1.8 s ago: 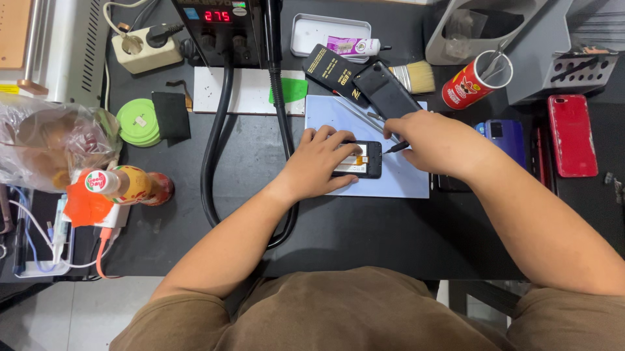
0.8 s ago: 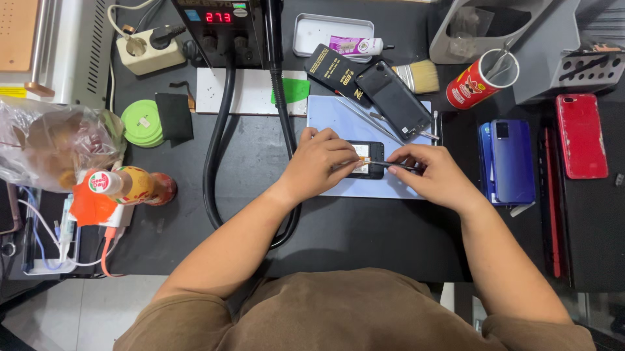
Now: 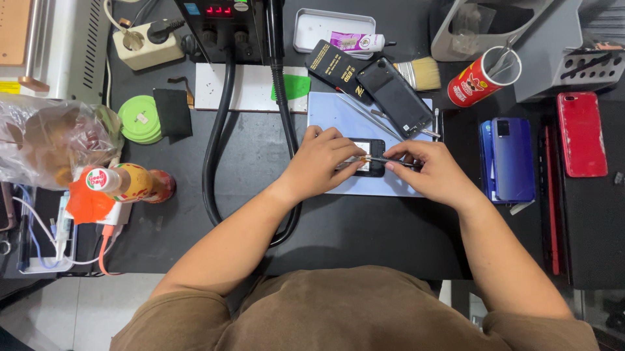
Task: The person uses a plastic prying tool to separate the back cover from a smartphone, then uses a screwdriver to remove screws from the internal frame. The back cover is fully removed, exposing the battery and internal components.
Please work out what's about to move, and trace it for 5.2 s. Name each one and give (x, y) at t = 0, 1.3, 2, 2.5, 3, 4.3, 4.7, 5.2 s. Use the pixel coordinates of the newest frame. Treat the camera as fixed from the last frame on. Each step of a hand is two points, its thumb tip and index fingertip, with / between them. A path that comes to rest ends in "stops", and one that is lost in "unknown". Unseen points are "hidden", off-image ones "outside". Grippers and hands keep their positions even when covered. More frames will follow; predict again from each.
opened black smartphone with exposed battery: (360, 159) (360, 159) (360, 159) (360, 159) (360, 159) (353, 162) (356, 161) (336, 153)
precision screwdriver with red cap: (391, 160) (390, 160) (390, 160) (389, 160) (393, 140) (309, 113) stops
long metal tweezers: (372, 116) (372, 116) (372, 116) (372, 116) (372, 116) (359, 107) (369, 89) (437, 107)
small black phone speaker cover: (377, 157) (377, 157) (377, 157) (377, 157) (377, 157) (378, 162) (384, 159) (353, 113)
left hand: (360, 166)/(361, 156) (359, 167)/(357, 160) (358, 165)/(356, 160) (359, 167)/(356, 162) (358, 180)/(349, 127) (356, 185)/(357, 144) (362, 180)/(362, 141) (353, 141)/(346, 124)
right hand: (389, 169)/(388, 157) (389, 169)/(389, 156) (390, 169)/(390, 156) (389, 170)/(389, 157) (396, 148)/(391, 136) (364, 116)/(366, 105) (372, 100)/(374, 91) (442, 100)/(442, 72)

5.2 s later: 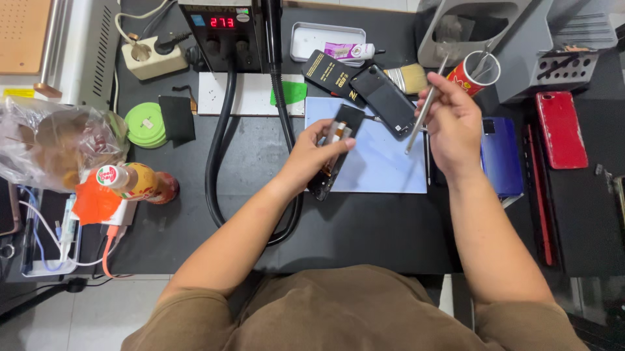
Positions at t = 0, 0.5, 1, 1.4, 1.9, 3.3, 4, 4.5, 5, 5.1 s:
opened black smartphone with exposed battery: (335, 151) (339, 152) (344, 146) (346, 144) (349, 149) (350, 160) stops
long metal tweezers: (427, 105) (422, 116) (428, 112) (421, 123) (431, 114) (426, 117) (415, 108) (413, 108) stops
small black phone speaker cover: (350, 116) (339, 108) (346, 109) (347, 112) (356, 120) (367, 138) stops
left hand: (350, 142)/(344, 127) (359, 135)/(348, 117) (364, 134)/(350, 112) (364, 134)/(351, 115) (367, 145)/(358, 123) (370, 164)/(358, 143) (373, 160)/(363, 141) (372, 149)/(363, 144) stops
right hand: (432, 103)/(431, 77) (418, 115)/(403, 113) (392, 114)/(401, 100) (396, 115)/(397, 101) (403, 115)/(410, 104) (389, 123)/(390, 118) (388, 118)/(385, 115) stops

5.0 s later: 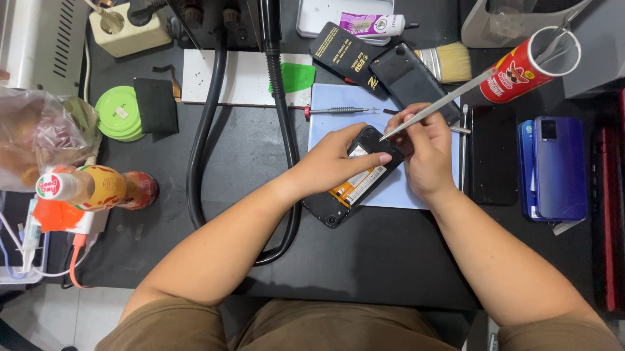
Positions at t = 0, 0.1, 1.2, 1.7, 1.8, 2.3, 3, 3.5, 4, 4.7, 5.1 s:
opened black smartphone with exposed battery: (353, 177) (353, 177) (348, 166) (350, 182) (349, 179) (344, 162) stops
long metal tweezers: (436, 105) (436, 105) (437, 112) (390, 101) (382, 101) (377, 118) (373, 114) (376, 129) stops
small black phone speaker cover: (382, 144) (382, 144) (368, 123) (383, 149) (382, 143) (364, 116) (366, 118) (369, 123) (373, 127) (390, 111) (444, 110)
left hand: (387, 161)/(375, 152) (387, 161)/(376, 151) (358, 123)/(349, 108) (374, 145)/(369, 128) (371, 140)/(366, 124) (349, 114)/(343, 101) (351, 115)/(344, 102) (360, 124)/(350, 107) (362, 125)/(351, 109) (354, 115)/(356, 107) (360, 121)/(356, 110)
right hand: (408, 117)/(406, 114) (408, 116)/(405, 114) (419, 139)/(417, 125) (413, 110)/(406, 97) (408, 111)/(403, 97) (396, 127)/(396, 116) (390, 130)/(390, 117) (378, 134)/(386, 112) (394, 124)/(396, 115) (407, 117)/(408, 107) (464, 101)/(462, 95)

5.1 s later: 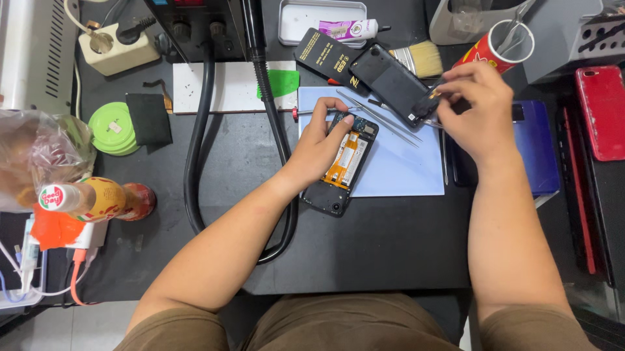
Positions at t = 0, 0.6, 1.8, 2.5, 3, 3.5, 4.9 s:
opened black smartphone with exposed battery: (340, 164) (339, 164) (345, 165) (360, 136) (364, 131) (364, 137) (367, 141)
left hand: (350, 120)/(345, 111) (347, 121)/(343, 110) (346, 116)/(348, 111) (367, 143)/(341, 95) (369, 155)/(358, 101) (371, 162)/(364, 106) (370, 166)/(367, 112)
right hand: (442, 95)/(440, 90) (381, 123)/(386, 114) (372, 133)/(364, 120) (396, 111)/(389, 98) (422, 104)/(398, 98) (407, 117)/(401, 109) (412, 109)/(403, 118)

